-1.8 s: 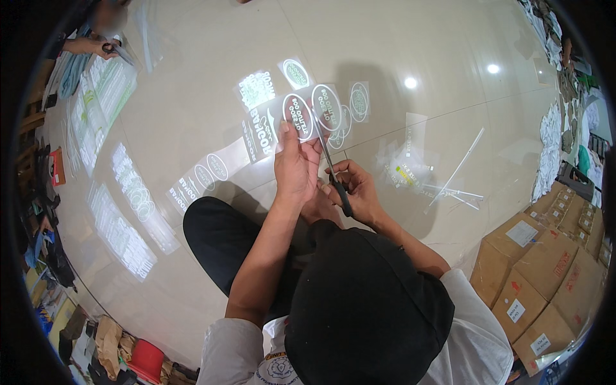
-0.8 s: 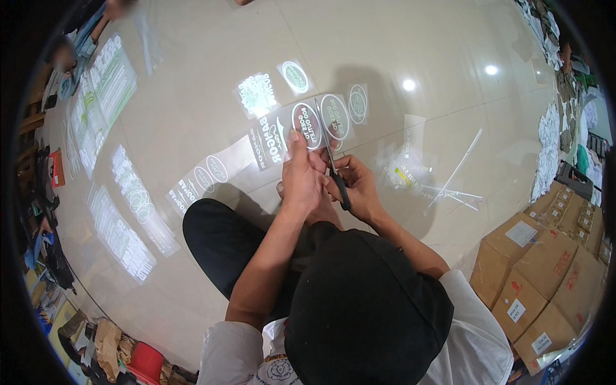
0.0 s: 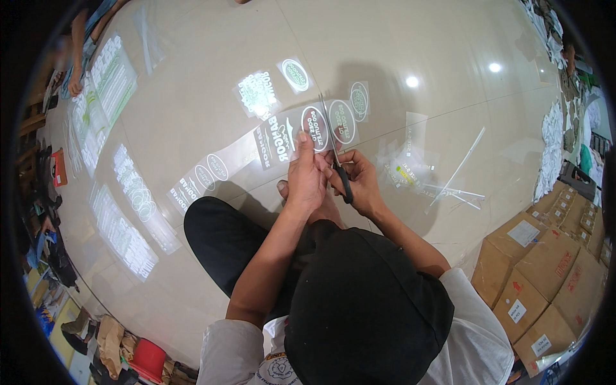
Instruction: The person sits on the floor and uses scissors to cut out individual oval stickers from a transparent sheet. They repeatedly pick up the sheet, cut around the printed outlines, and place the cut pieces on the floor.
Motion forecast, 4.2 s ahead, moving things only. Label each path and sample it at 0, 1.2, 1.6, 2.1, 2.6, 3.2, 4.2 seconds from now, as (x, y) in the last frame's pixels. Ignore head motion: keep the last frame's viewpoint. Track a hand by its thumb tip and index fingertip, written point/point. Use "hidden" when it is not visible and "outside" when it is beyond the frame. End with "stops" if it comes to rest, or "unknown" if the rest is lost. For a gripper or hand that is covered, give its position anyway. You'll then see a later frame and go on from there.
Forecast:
black-handled scissors: (336, 161) (338, 170) (324, 173) (324, 168) (325, 169) (326, 169) (331, 157)
transparent printed sticker sheet: (303, 132) (275, 116) (276, 118) (278, 116) (279, 118) (278, 117) (296, 130)
oval logo sticker: hidden hidden hidden hidden hidden (317, 100) (335, 120)
left hand: (301, 135)/(315, 126) (275, 121)/(283, 106) (274, 121)/(285, 107) (277, 123)/(286, 108) (279, 123)/(287, 105) (278, 124)/(287, 109) (303, 132)/(316, 124)
right hand: (326, 170)/(334, 163) (327, 185)/(332, 167) (317, 188)/(322, 170) (315, 184)/(320, 165) (316, 183)/(321, 164) (317, 180)/(323, 165) (322, 164)/(327, 160)

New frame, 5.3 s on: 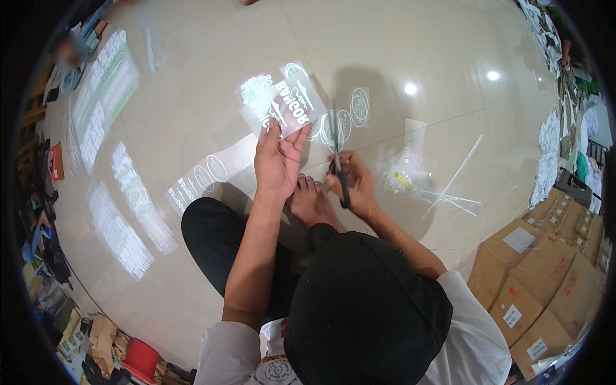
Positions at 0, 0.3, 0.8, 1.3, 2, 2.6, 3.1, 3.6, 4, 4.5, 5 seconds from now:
black-handled scissors: (338, 166) (318, 179) (318, 170) (319, 169) (320, 168) (304, 154) (277, 136) (267, 131) (317, 98) (371, 120) (380, 203)
transparent printed sticker sheet: (283, 108) (284, 110) (287, 109) (287, 109) (291, 114) (278, 114) (253, 113) (229, 114) (284, 123) (334, 134) (363, 144)
BANGOR lettering sticker: hidden hidden hidden hidden hidden hidden (272, 105) (260, 97) stops
left hand: (272, 122)/(281, 105) (271, 121)/(281, 104) (272, 123)/(284, 107) (274, 124)/(285, 109) (278, 127)/(289, 111) (268, 126)/(278, 115) (249, 121)/(256, 116) (229, 118)/(237, 110) (287, 132)/(291, 128) (322, 134)/(326, 134) (365, 149)/(366, 145)
right hand: (323, 179)/(331, 157) (311, 197)/(317, 176) (310, 186)/(314, 168) (312, 185)/(316, 168) (310, 181)/(317, 165) (297, 167)/(305, 155) (270, 149)/(278, 143) (262, 142)/(267, 138) (295, 116)/(315, 95) (348, 133)/(360, 122) (368, 214)/(374, 201)

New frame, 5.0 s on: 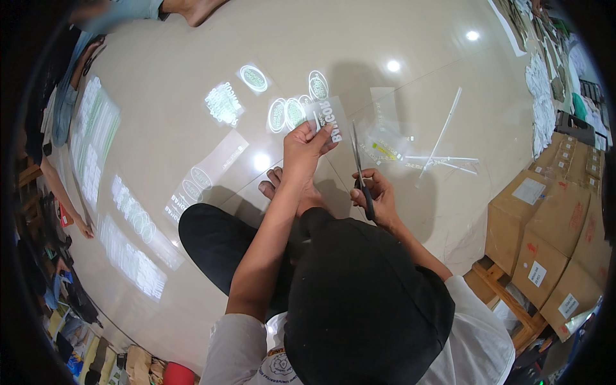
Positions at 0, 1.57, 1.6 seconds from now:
transparent printed sticker sheet: (327, 122) (348, 133) (348, 133)
left hand: (329, 126)/(331, 122) (352, 137)/(355, 134) (352, 137)/(355, 134)

